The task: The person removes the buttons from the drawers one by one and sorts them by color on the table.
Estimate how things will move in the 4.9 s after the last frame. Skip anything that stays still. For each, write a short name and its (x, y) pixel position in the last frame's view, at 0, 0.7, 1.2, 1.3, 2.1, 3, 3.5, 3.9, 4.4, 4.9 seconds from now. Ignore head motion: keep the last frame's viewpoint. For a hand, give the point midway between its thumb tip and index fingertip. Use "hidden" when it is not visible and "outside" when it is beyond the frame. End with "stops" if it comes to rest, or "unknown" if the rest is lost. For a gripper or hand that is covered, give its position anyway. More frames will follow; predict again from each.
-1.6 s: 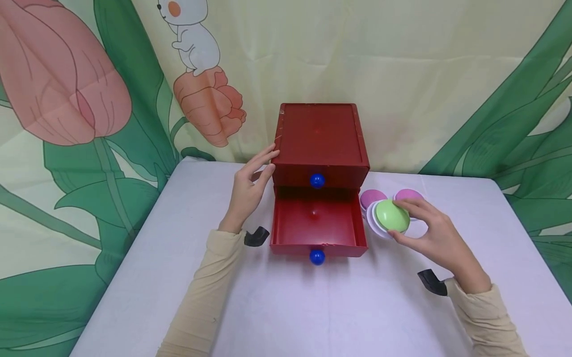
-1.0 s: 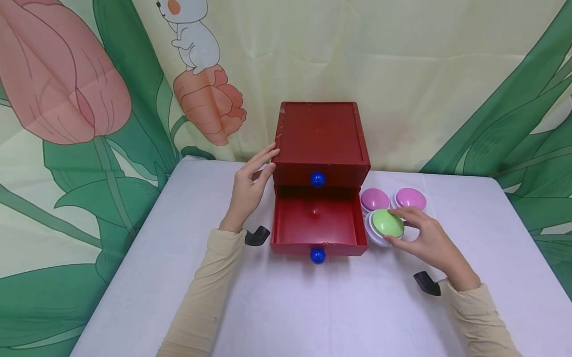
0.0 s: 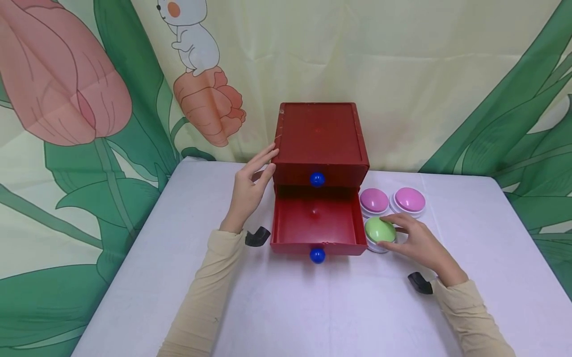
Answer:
right hand: (383, 234) (382, 233) (387, 225) (387, 224) (380, 227) (365, 241) (359, 245) (349, 252) (342, 260) (334, 263)

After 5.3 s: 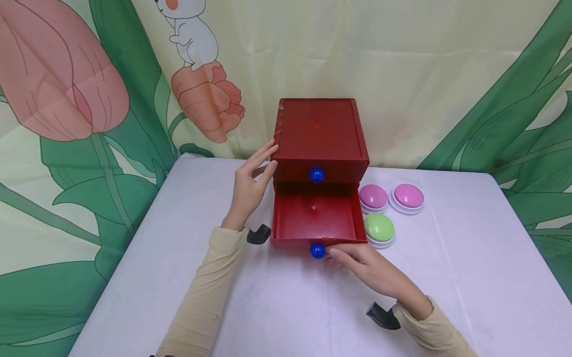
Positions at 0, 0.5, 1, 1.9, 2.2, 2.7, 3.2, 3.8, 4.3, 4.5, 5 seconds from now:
red drawer with blue knob: (318, 219) (318, 219) (318, 219) (318, 214) (317, 211) (317, 210) (317, 209) (316, 205) (315, 202) (315, 200) (316, 197)
right hand: (330, 256) (322, 257) (319, 257) (319, 248) (318, 244) (317, 241) (316, 240) (316, 229) (314, 223) (314, 220) (313, 213)

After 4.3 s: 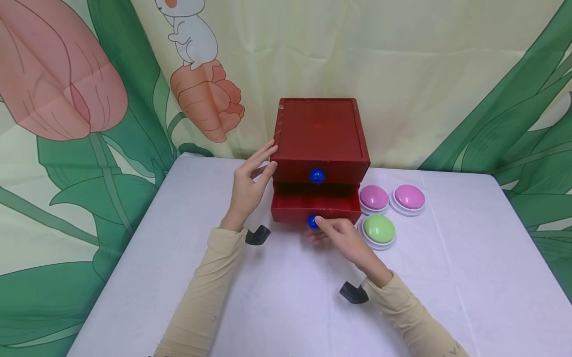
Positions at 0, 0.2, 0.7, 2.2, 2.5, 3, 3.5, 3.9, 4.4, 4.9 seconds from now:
red drawer with blue knob: (316, 203) (316, 201) (316, 198) (316, 191) stops
right hand: (314, 225) (314, 221) (313, 214) (314, 198) (319, 201) (321, 211) (313, 215) (312, 214) (312, 218) (312, 227)

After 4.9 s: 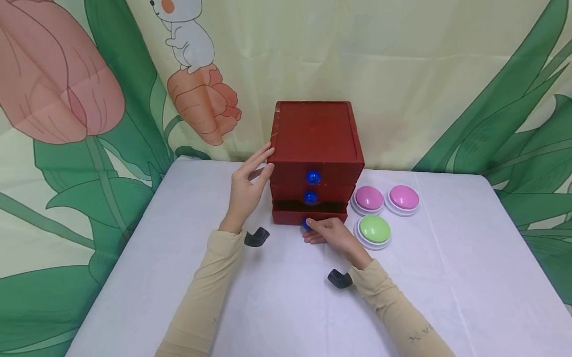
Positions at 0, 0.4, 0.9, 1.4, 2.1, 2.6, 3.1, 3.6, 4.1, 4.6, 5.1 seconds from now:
red drawer with blue knob: (309, 213) (309, 216) (310, 220) (309, 223) (310, 229) (310, 232) stops
right hand: (308, 228) (308, 235) (309, 244) (309, 249) (309, 263) (309, 268) (308, 274) (309, 274) (316, 273) (323, 265) (332, 250)

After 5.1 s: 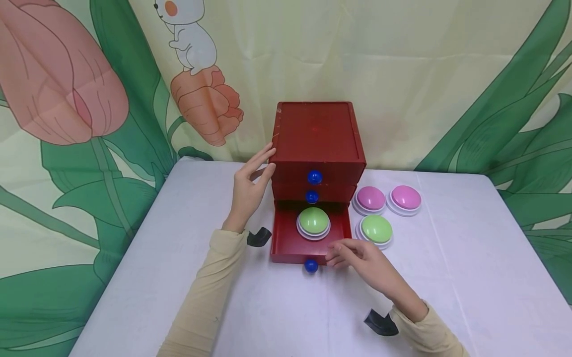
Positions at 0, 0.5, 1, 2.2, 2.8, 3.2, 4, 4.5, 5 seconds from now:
green button with white base: (314, 223) (314, 223) (314, 223) (311, 221) (310, 219) (311, 220) (313, 222) (322, 224) (334, 225)
right hand: (334, 249) (335, 236) (331, 226) (317, 222) (315, 223) (314, 222) (316, 225) (326, 228) (340, 229)

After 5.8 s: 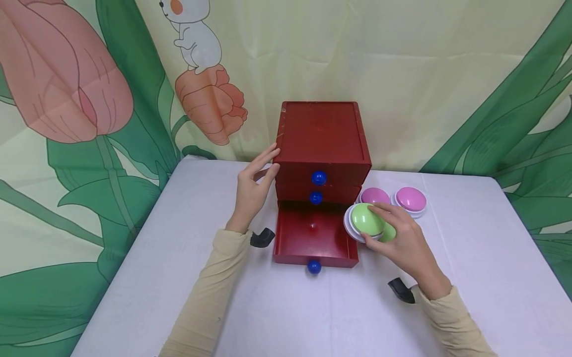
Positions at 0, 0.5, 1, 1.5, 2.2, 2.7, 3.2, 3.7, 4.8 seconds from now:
green button with white base: (365, 221) (384, 220) (400, 219) (412, 223) (418, 228) (418, 230) stops
right hand: (371, 223) (389, 221) (406, 220) (419, 222) (424, 228) (423, 230) (423, 233) (423, 229) (397, 223)

